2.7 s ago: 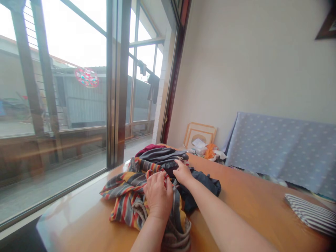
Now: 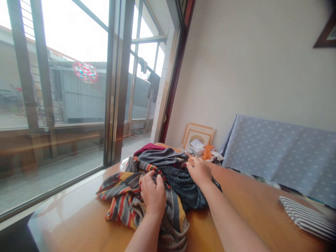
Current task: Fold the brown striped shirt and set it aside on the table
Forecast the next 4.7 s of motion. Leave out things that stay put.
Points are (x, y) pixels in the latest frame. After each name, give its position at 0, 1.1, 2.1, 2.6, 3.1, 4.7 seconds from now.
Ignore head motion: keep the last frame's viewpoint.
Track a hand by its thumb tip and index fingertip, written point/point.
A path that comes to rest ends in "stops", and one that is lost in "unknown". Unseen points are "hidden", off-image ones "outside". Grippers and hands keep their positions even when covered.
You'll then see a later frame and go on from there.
gray garment: (164, 157) (200, 168) (190, 184) stops
purple and magenta patterned garment: hidden (169, 163) (169, 163) (179, 154) (211, 154) (199, 176)
left hand: (157, 176)/(155, 173) (165, 179)/(161, 170) (170, 186)/(163, 180) (169, 186)/(161, 180) (169, 185)/(163, 182) (161, 177)/(160, 178)
right hand: (188, 164)/(189, 159) (223, 165)/(224, 163) (178, 167)/(178, 165) (195, 147)/(197, 146) (226, 146)/(231, 142) (206, 154)/(208, 150)

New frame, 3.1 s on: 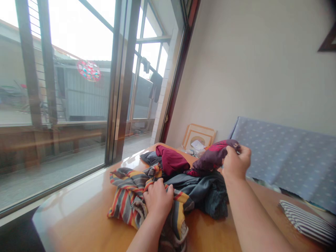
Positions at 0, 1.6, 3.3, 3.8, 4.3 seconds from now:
purple and magenta patterned garment: (214, 155) (201, 177) stops
maroon and black garment: (172, 161) (172, 161) hidden hidden (202, 171)
left hand: (170, 185)/(164, 182) (163, 177)/(162, 177) (163, 178)/(157, 177) stops
right hand: (228, 148)/(233, 144) (208, 155)/(210, 152) unknown

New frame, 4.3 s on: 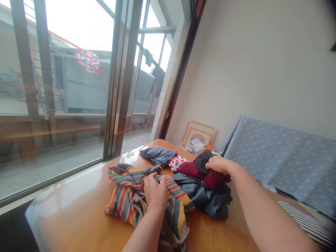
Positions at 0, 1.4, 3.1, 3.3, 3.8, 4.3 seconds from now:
maroon and black garment: (204, 170) (194, 162) stops
heart-print underwear with black fabric: (177, 162) (177, 162) (177, 162) (177, 160) (177, 152) (165, 164)

